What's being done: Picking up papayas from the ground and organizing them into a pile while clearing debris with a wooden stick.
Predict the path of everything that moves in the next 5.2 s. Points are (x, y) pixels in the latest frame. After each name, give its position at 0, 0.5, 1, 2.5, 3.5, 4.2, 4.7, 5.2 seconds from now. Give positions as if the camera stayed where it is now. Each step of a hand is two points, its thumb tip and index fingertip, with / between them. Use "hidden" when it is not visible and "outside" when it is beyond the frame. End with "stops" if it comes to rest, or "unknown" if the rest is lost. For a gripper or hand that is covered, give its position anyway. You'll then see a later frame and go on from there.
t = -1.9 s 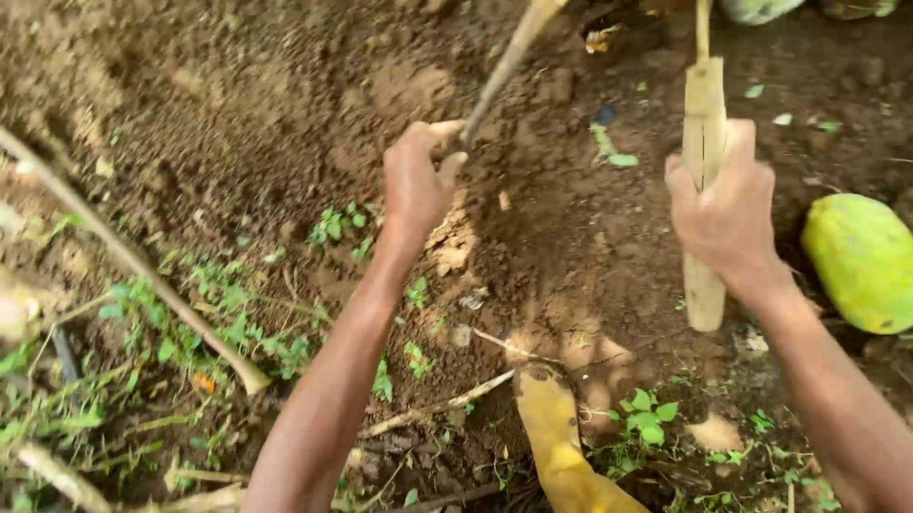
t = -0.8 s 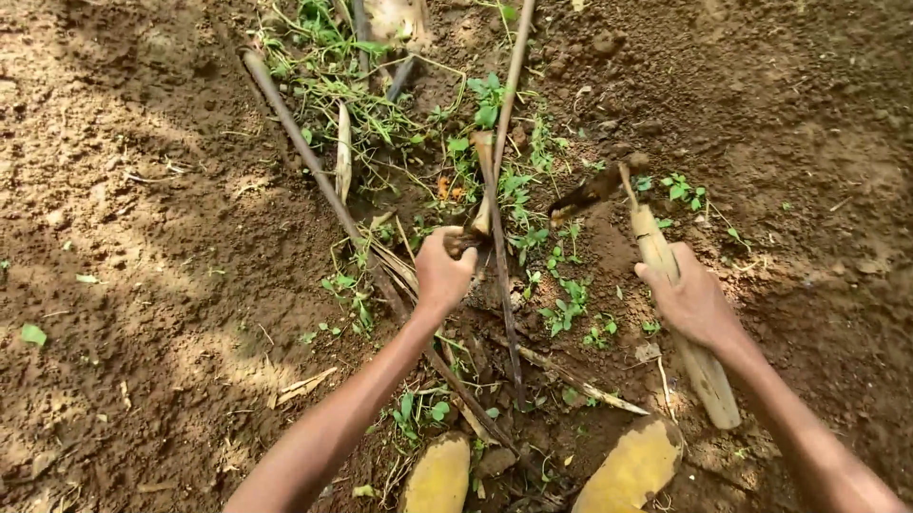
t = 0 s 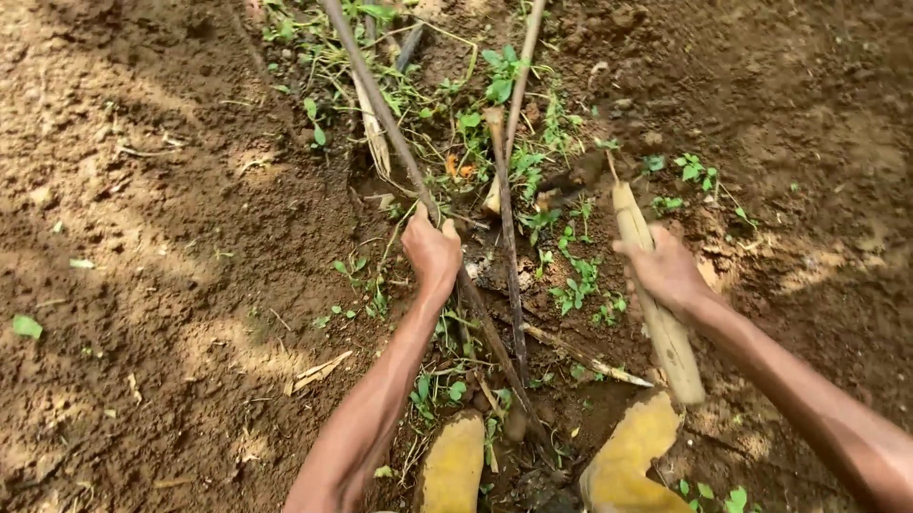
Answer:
sickle with pale wooden handle: (635, 235) (567, 150) (583, 179) (640, 222) (708, 205) (612, 236) (592, 262) (581, 275)
long dark brown stalk: (432, 214) (480, 197) (479, 223) (479, 223) (479, 223) (479, 228) (471, 223) (473, 231)
long tan stalk with flared green end: (526, 60) (526, 60) (501, 98) (554, 100) (609, 159) (573, 209) (549, 221) (528, 229)
left hand: (450, 225)/(426, 206) (486, 224)/(469, 194) (505, 156)/(514, 142) (544, 172)/(541, 153) (610, 268)/(590, 242) (474, 248)/(485, 226) (472, 257)/(460, 223) (437, 211)/(411, 186)
right hand: (616, 240)/(625, 244) (557, 151)/(562, 156) (569, 182)/(572, 191) (623, 225)/(624, 231) (683, 210)/(691, 215) (572, 246)/(627, 241) (557, 286)/(584, 269) (548, 291)/(574, 283)

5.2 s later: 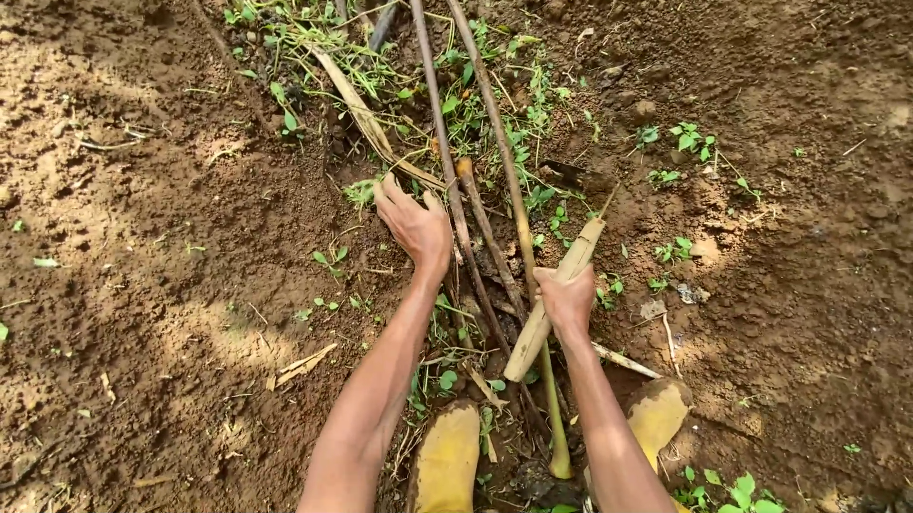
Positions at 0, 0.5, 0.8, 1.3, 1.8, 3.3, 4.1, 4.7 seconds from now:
sickle with pale wooden handle: (575, 259) (579, 270) (602, 272) (555, 301) (573, 292) (601, 302) (567, 324) (572, 288)
short dark stalk with orange end: (504, 271) (504, 271) (504, 271) (504, 271) (504, 271) (539, 343) (526, 264) (532, 230)
long dark brown stalk: (459, 221) (459, 221) (459, 220) (457, 217) (466, 226) (504, 279) (517, 256) (525, 225)
long tan stalk with flared green end: (519, 214) (523, 233) (523, 233) (523, 233) (523, 233) (523, 233) (533, 254) (533, 227)
left hand: (422, 199)/(393, 173) (469, 226)/(437, 194) (469, 245)/(443, 218) (457, 236)/(453, 225) (466, 232)/(469, 236) (522, 303)/(508, 310) (552, 302)/(516, 285) (552, 273)/(520, 259)
right hand: (540, 277)/(567, 268) (550, 279)/(574, 273) (574, 278)/(591, 273) (539, 320)/(568, 303) (553, 304)/(566, 300) (572, 321)/(592, 314) (560, 338)/(578, 320) (560, 300)/(566, 287)

